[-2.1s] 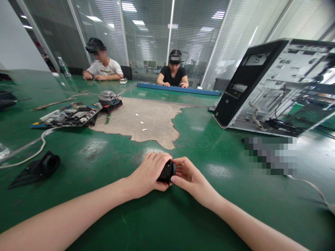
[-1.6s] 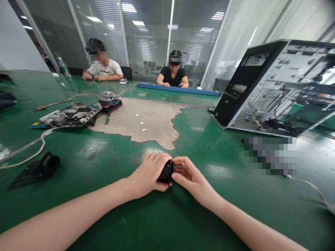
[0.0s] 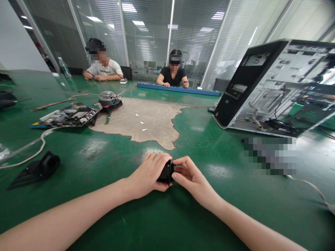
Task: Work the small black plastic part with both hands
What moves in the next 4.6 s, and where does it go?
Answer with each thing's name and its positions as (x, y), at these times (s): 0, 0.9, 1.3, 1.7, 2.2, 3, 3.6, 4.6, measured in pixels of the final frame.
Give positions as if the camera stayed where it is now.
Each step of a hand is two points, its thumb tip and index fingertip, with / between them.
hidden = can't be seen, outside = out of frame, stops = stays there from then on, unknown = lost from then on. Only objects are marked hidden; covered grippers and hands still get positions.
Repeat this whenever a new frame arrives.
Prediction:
right hand: (174, 174)/(175, 166) (174, 179)/(176, 167) (171, 177)/(174, 168) (171, 182)/(174, 170) (172, 177)/(173, 167) (173, 177)/(176, 168) (173, 178)/(176, 169) (173, 174)/(174, 165)

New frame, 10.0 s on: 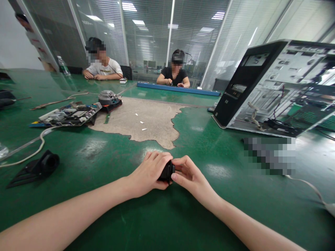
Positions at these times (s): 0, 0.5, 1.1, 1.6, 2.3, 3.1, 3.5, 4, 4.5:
right hand: (172, 176)/(176, 167) (171, 179)/(175, 168) (172, 178)/(175, 167) (172, 178)/(175, 167) (174, 178)/(179, 167) (176, 175)/(180, 166) (176, 170)/(176, 162) (177, 170)/(179, 165) (177, 173)/(181, 167)

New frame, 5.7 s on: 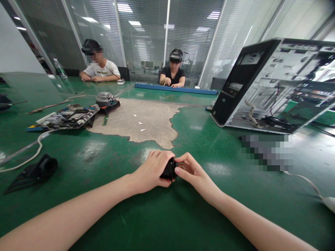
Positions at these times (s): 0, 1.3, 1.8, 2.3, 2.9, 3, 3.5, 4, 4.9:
right hand: (176, 171)/(180, 165) (176, 167)/(177, 162) (176, 172)/(179, 166) (175, 177)/(178, 164) (174, 178)/(177, 165) (175, 175)/(178, 165) (174, 178)/(177, 165) (174, 176)/(174, 163) (174, 175)/(179, 166)

